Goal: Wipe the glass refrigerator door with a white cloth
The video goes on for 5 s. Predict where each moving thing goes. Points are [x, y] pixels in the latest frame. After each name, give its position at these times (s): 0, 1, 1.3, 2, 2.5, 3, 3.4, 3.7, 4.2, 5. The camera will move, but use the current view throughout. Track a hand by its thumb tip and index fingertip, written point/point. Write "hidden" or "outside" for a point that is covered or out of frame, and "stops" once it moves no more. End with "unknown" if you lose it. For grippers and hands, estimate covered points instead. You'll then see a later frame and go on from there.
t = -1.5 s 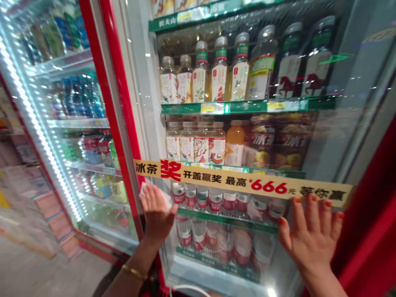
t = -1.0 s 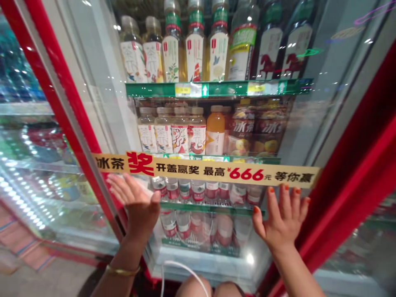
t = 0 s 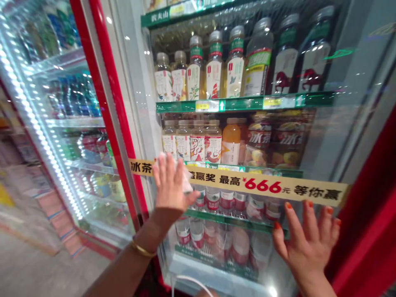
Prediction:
white cloth: [178, 177] [153, 173] [214, 199] [178, 162] [173, 185] [165, 195] [182, 222] [165, 174] [180, 172] [230, 217]
left hand: [199, 198]/[181, 165] [171, 180]/[145, 157] [236, 222]/[222, 185] [200, 173]/[173, 141] [196, 200]/[184, 171] [182, 198]/[160, 177] [200, 227]/[188, 208] [191, 188]/[164, 166] [209, 193]/[187, 166] [229, 249]/[248, 225]

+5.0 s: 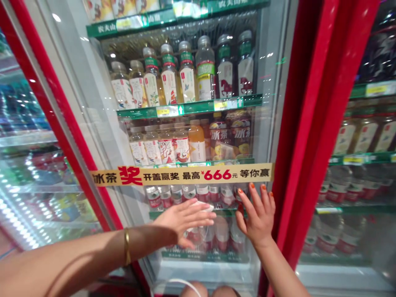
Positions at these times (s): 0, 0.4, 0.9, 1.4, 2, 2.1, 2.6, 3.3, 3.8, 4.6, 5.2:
white cloth: [202, 210] [212, 206] [217, 203] [231, 190] [243, 164] [238, 162] [273, 140] [213, 144] [252, 109] [256, 214] [249, 228]
left hand: [202, 238]/[215, 213] [207, 238]/[224, 208] [207, 240]/[228, 204] [224, 216]/[249, 182] [242, 207]/[263, 169] [242, 200]/[256, 162] [154, 156]/[147, 131] [159, 157]/[150, 132] stops
right hand: [238, 205]/[241, 191] [238, 206]/[241, 191] [240, 206]/[245, 193] [242, 205]/[255, 198] [243, 206]/[258, 195] [238, 208]/[250, 187] [208, 152]/[244, 119] [208, 160]/[189, 133] [212, 126]/[228, 83] [232, 212]/[246, 198] [244, 234]/[240, 220]

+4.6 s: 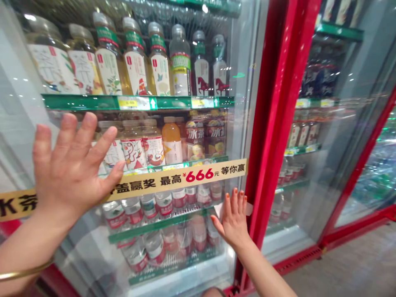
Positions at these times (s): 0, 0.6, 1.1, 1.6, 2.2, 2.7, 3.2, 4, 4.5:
white cloth: [234, 210] [228, 225] [219, 118] [109, 46] [44, 132] [148, 103] [231, 134] [198, 234] [216, 223]
left hand: [123, 165]/[114, 132] [124, 167]/[110, 132] [110, 194]/[76, 176] [103, 195]/[43, 182] [101, 194]/[41, 184] [108, 192]/[48, 178] [107, 194]/[49, 177] unknown
right hand: [211, 212]/[225, 196] [223, 232]/[220, 219] [188, 134]/[195, 97] [67, 108]/[43, 44] [9, 162]/outside [123, 148]/[104, 100] [193, 160]/[199, 123] [186, 249]/[179, 228] [194, 230]/[207, 212]

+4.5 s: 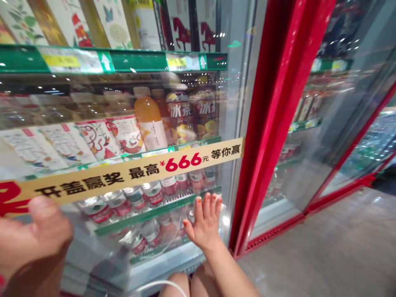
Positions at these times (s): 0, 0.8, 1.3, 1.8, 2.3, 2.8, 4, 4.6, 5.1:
white cloth: [207, 210] [201, 224] [191, 233] [192, 224] [209, 205] [229, 172] [109, 246] [40, 203] [233, 141]
right hand: [184, 218]/[197, 200] [184, 222]/[208, 213] [169, 237]/[183, 219] [192, 230]/[192, 217] [179, 233]/[200, 202] [193, 203]/[208, 177] [115, 277]/[84, 257] [58, 271]/[5, 256] [187, 174]/[213, 144]

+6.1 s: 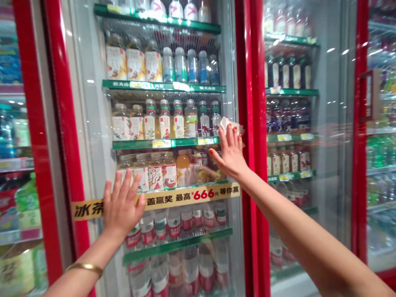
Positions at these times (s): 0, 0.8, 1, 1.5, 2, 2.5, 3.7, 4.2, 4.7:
white cloth: [230, 130] [231, 123] [177, 183] [163, 172] [119, 154] [130, 105] [186, 192] [150, 182] [145, 187]
left hand: [142, 194]/[139, 175] [144, 194]/[140, 176] [144, 194]/[140, 176] [144, 194]/[124, 176] [143, 206]/[106, 186] [138, 207]/[105, 190] [189, 226]/[184, 191] [162, 203]/[155, 176] [152, 208]/[142, 172]
right hand: [205, 160]/[216, 135] [204, 153]/[211, 130] [180, 202]/[172, 173] [162, 196]/[153, 168] [127, 177]/[110, 166] [124, 136]/[123, 113] [201, 213]/[200, 190] [216, 193]/[218, 176] [216, 194]/[218, 176]

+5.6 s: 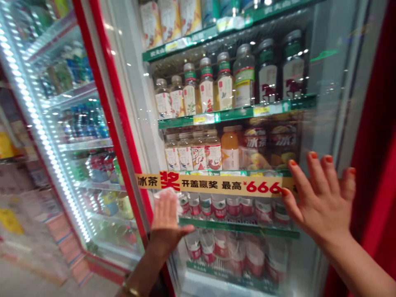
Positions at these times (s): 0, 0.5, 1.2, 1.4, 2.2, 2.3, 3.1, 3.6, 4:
white cloth: [168, 202] [154, 207] [226, 217] [177, 188] [216, 217] [206, 185] [180, 218] [160, 193] [171, 191]
left hand: [195, 219]/[178, 192] [190, 217]/[165, 199] [242, 250]/[229, 206] [213, 215]/[190, 184] [243, 243]/[232, 204] [248, 225]/[225, 187] [203, 230]/[192, 206] [196, 213]/[170, 189] [201, 212]/[178, 184]
right hand: [283, 188]/[295, 162] [283, 185]/[296, 162] [285, 202]/[294, 180] [284, 202]/[292, 181] [287, 204]/[294, 182] [289, 204]/[297, 183] [289, 204]/[295, 185] stops

